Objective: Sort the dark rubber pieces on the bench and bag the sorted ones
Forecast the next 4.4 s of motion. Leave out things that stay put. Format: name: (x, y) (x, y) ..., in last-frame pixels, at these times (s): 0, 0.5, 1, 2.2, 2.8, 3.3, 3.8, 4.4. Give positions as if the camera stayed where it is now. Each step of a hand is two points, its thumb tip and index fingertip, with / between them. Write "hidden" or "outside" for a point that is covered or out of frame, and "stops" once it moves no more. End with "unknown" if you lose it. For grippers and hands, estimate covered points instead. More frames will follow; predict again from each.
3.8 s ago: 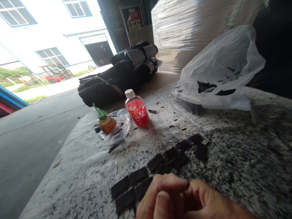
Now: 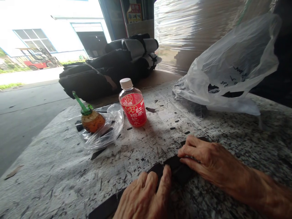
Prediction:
dark rectangular rubber piece: (203, 139) (203, 139) (203, 139) (189, 145) (186, 142) (184, 142) (182, 142) (180, 142)
right hand: (185, 156)/(179, 160) (190, 160)/(187, 163) (193, 161)/(192, 165) (187, 145)/(185, 148) (201, 141)/(203, 144) (196, 141)/(199, 143) (194, 140)/(196, 143) (191, 140)/(193, 142)

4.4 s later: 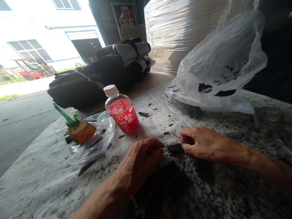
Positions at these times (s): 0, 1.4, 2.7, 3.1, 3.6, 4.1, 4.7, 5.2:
left hand: (161, 151)/(165, 151) (164, 158)/(175, 150) (167, 147)/(171, 146) (165, 148)/(170, 147) (161, 142)/(167, 142) (152, 153)/(171, 153) (160, 160)/(175, 161) (156, 158)/(173, 159)
right hand: (186, 146)/(188, 148) (192, 147)/(193, 150) (196, 149)/(197, 153) (193, 149)/(196, 154) (189, 150)/(193, 155) (189, 150)/(193, 155) (190, 145)/(193, 150) (185, 148)/(192, 150)

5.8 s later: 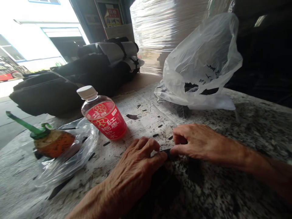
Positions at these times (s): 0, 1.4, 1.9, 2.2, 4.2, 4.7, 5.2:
small dark rubber piece: hidden hidden hidden hidden (200, 92) (225, 111) hidden
left hand: (146, 163)/(169, 161) (218, 206)/outside unknown
right hand: (173, 152)/(181, 149) outside unknown

